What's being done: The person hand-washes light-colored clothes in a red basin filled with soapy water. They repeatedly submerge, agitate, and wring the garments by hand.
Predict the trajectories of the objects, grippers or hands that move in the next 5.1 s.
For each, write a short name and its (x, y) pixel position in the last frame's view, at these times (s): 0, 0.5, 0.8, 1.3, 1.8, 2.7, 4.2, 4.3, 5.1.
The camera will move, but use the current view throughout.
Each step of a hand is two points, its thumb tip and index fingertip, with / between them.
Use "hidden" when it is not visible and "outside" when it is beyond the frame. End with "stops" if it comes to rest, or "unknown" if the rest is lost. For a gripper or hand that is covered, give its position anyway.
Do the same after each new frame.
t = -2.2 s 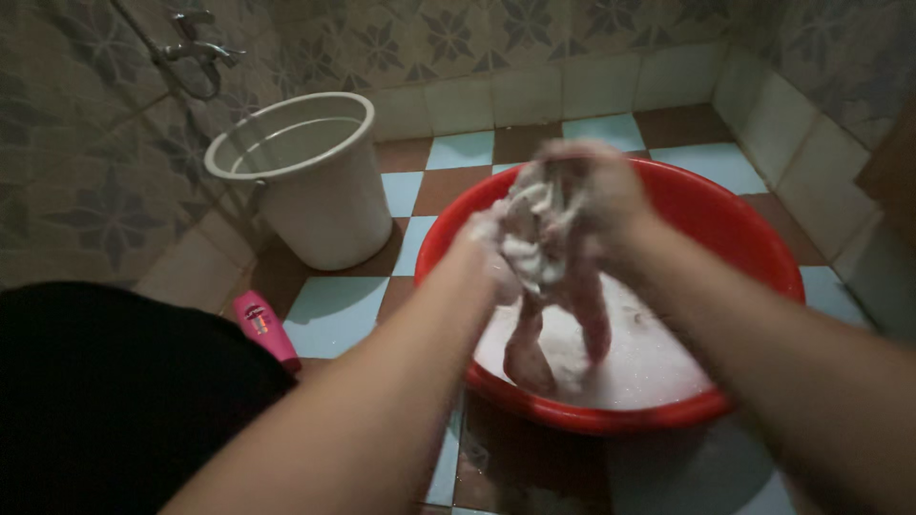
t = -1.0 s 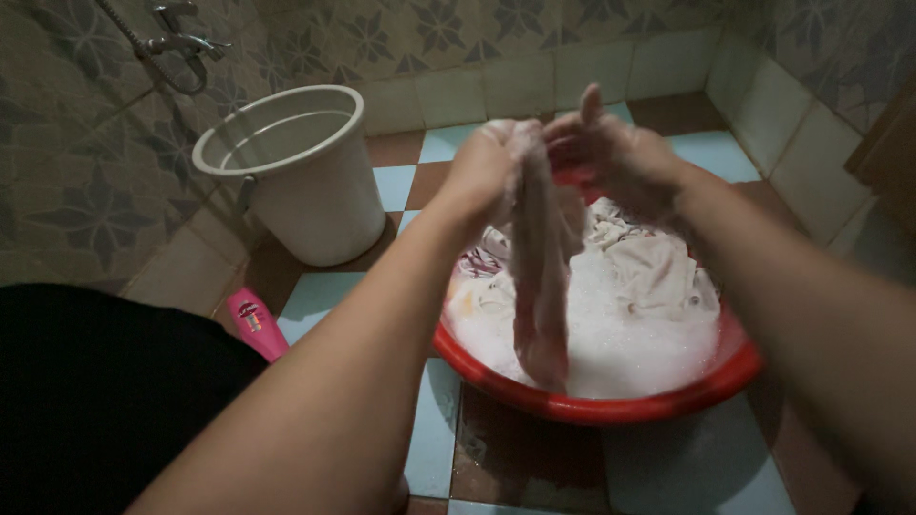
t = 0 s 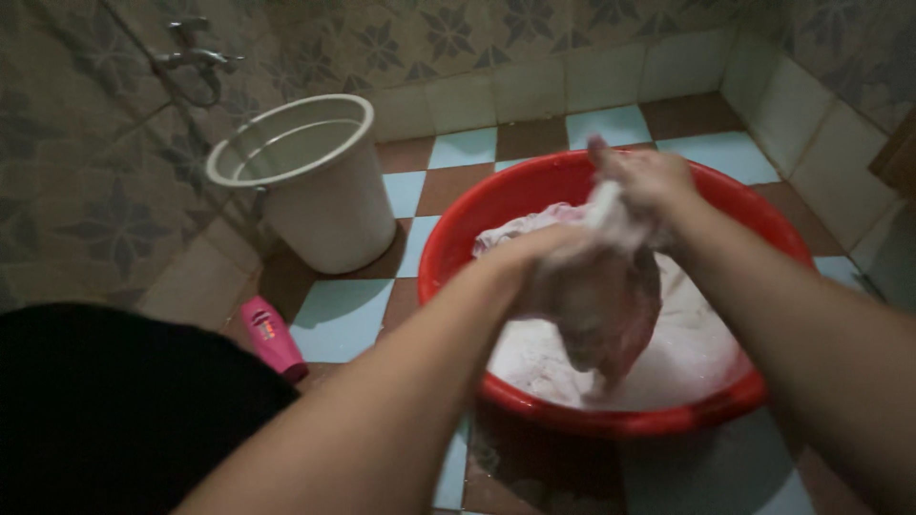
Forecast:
wet white and pink garment: (608, 286) (544, 271) (540, 277) (582, 260) (549, 290) (523, 251) (526, 257) (532, 286) (543, 200)
left hand: (609, 211)/(630, 240) (515, 175)/(545, 203) (551, 190)/(587, 212) (555, 128)/(553, 167) (542, 197)/(571, 227) (512, 129)/(512, 151) (476, 153)/(496, 172) (505, 178)/(527, 198) (543, 42)/(562, 56)
right hand: (578, 157)/(584, 176) (573, 208)/(556, 224) (499, 172)/(515, 173) (658, 156)/(647, 187) (492, 185)/(513, 193) (565, 219)/(575, 216) (571, 201)/(553, 210) (530, 197)/(527, 213) (557, 300)/(546, 300)

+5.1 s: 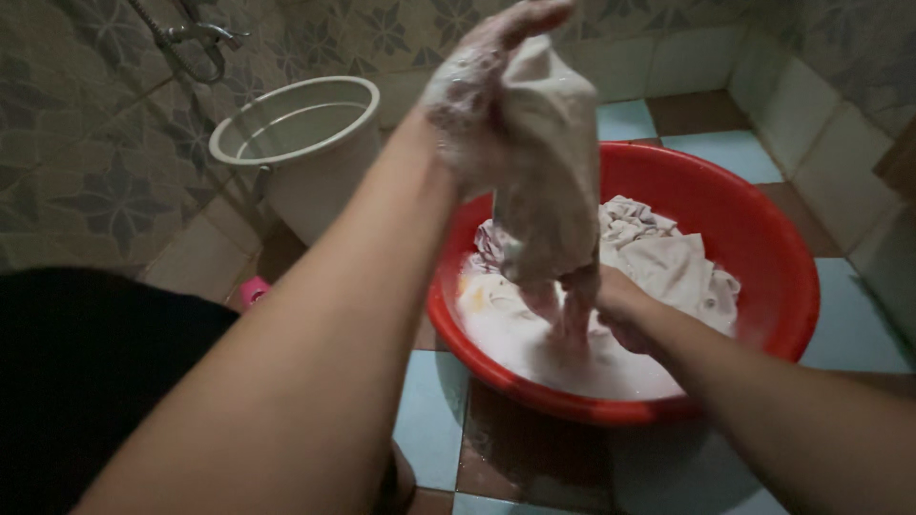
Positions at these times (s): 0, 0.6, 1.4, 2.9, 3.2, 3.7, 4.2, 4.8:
wet white and pink garment: (548, 179) (564, 233) (538, 300) (624, 238) (570, 202) (603, 265) (608, 244) (567, 254)
left hand: (555, 7)/(574, 24) (491, 174)/(507, 190) (476, 233)/(491, 249) (615, 91)/(643, 133) (549, 23)/(592, 68) (596, 149)/(618, 181) (617, 126)/(634, 151) (560, 116)/(574, 139)
right hand: (557, 285)/(547, 284) (640, 234)/(639, 190) (617, 344)/(600, 325) (619, 137)/(621, 153) (607, 185)/(594, 177) (589, 131)/(600, 147) (628, 149)/(636, 173) (596, 80)/(594, 86)

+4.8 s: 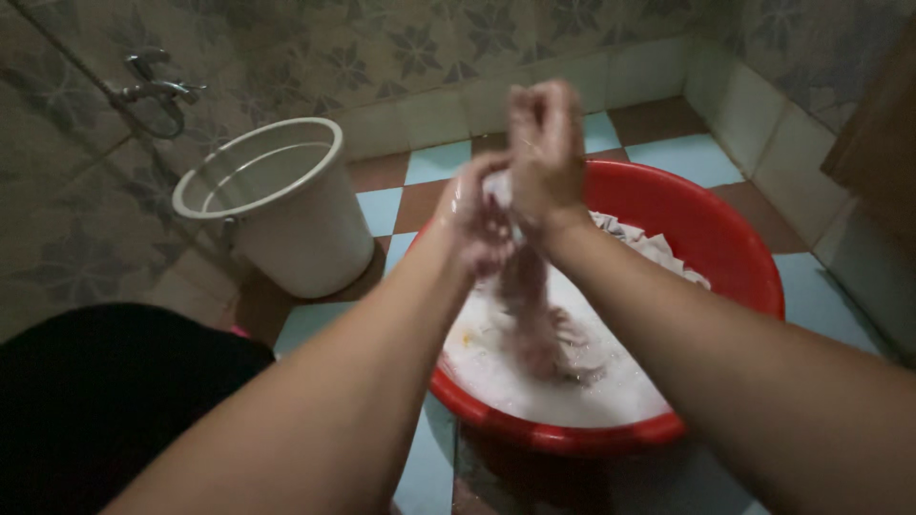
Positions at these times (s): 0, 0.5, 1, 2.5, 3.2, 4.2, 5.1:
wet white and pink garment: (525, 279) (529, 295) (545, 255) (533, 299) (547, 270) (507, 271) (556, 283)
left hand: (504, 151)/(520, 170) (501, 171)/(527, 191) (465, 82)/(543, 125) (497, 157)/(529, 162) (534, 130)/(562, 156) (488, 144)/(505, 162) (501, 139)/(540, 172)
right hand: (528, 118)/(530, 122) (495, 138)/(503, 163) (607, 210)/(590, 233) (477, 137)/(494, 158) (563, 165)/(569, 191) (543, 121)/(528, 151) (541, 163)/(552, 182)

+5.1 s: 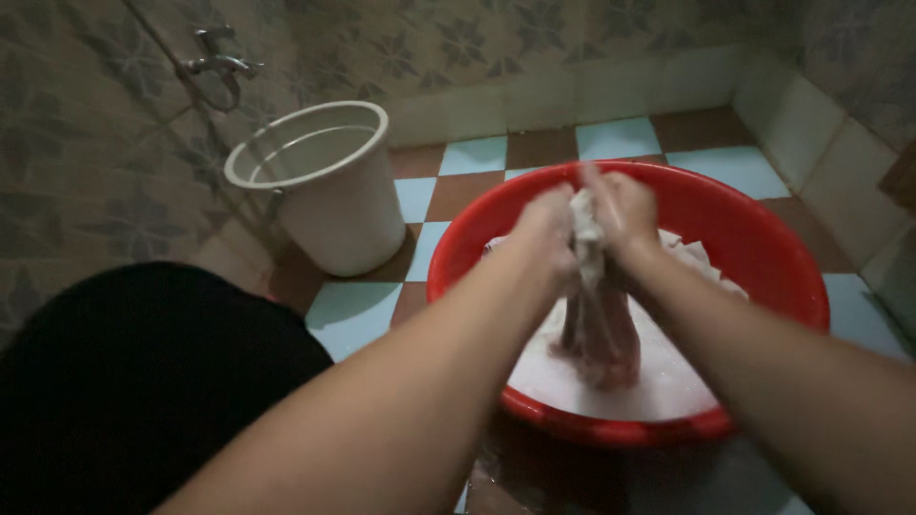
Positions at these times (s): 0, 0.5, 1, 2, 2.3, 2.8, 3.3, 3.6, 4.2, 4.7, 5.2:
wet white and pink garment: (597, 293) (535, 247) (591, 264) (576, 274) (542, 291) (531, 282) (557, 317) (563, 326) (552, 281) (540, 283) (570, 310)
left hand: (559, 146)/(595, 181) (480, 166)/(514, 186) (569, 153)/(596, 174) (579, 168)/(586, 201) (552, 264)/(536, 224) (496, 181)/(523, 198) (558, 216)/(584, 232) (554, 219)/(576, 238) (593, 227)/(586, 239) (514, 200)/(535, 211) (563, 202)/(592, 227)
right hand: (592, 172)/(600, 192) (554, 149)/(552, 167) (649, 194)/(617, 236) (602, 197)/(598, 222) (550, 193)/(558, 222) (575, 246)/(562, 257) (545, 201)/(552, 210) (550, 208)/(557, 215) (594, 140)/(579, 195) (582, 168)/(576, 189) (573, 182)/(572, 190)

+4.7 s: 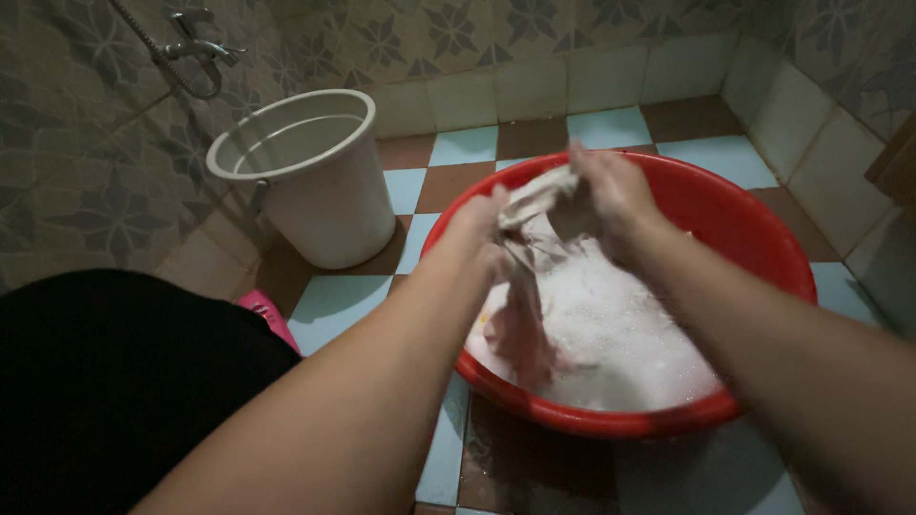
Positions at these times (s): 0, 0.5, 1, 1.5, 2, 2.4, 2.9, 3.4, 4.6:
wet white and pink garment: (527, 265) (557, 292) (550, 270) (541, 294) (573, 282) (553, 271) (553, 287) (575, 274) (532, 235)
left hand: (501, 181)/(522, 191) (551, 182)/(579, 207) (537, 82)/(554, 122) (512, 183)/(522, 204) (582, 236)/(550, 233) (519, 224)/(492, 208) (557, 180)/(581, 194) (549, 212)/(538, 219) (487, 129)/(520, 154)
right hand: (569, 145)/(563, 168) (560, 160)/(559, 168) (605, 193)/(572, 221) (494, 196)/(502, 203) (578, 191)/(571, 220) (580, 264)/(583, 247) (509, 177)/(524, 168) (610, 177)/(606, 209) (584, 192)/(560, 196)

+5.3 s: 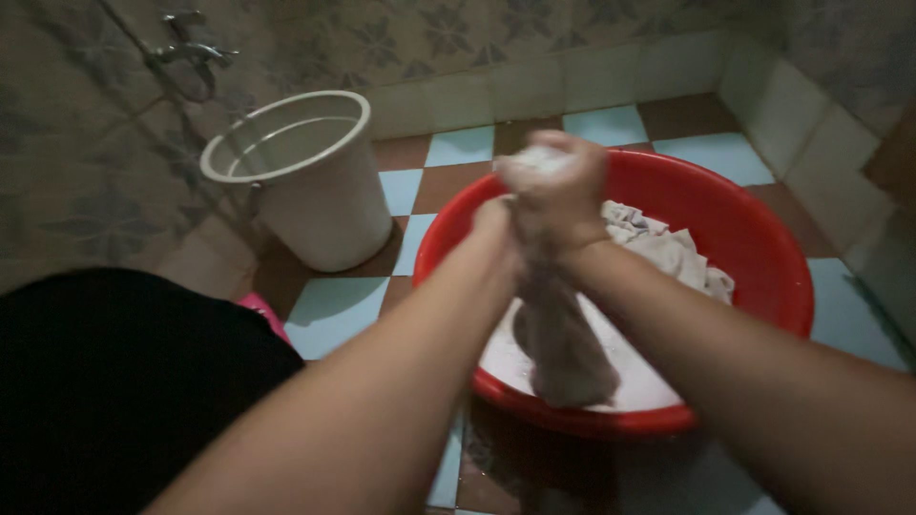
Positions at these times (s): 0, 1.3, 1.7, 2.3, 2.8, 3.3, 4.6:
wet white and pink garment: (555, 308) (531, 259) (538, 241) (557, 283) (551, 251) (549, 273) (545, 256)
left hand: (537, 173)/(564, 195) (527, 138)/(531, 156) (518, 166)/(552, 175) (544, 174)/(560, 184) (573, 162)/(591, 182) (525, 198)/(546, 218) (536, 187)/(551, 201)
right hand: (512, 164)/(535, 151) (551, 177)/(543, 187) (584, 125)/(550, 152) (533, 164)/(537, 176) (617, 119)/(584, 166) (499, 176)/(511, 184) (588, 196)/(569, 226)

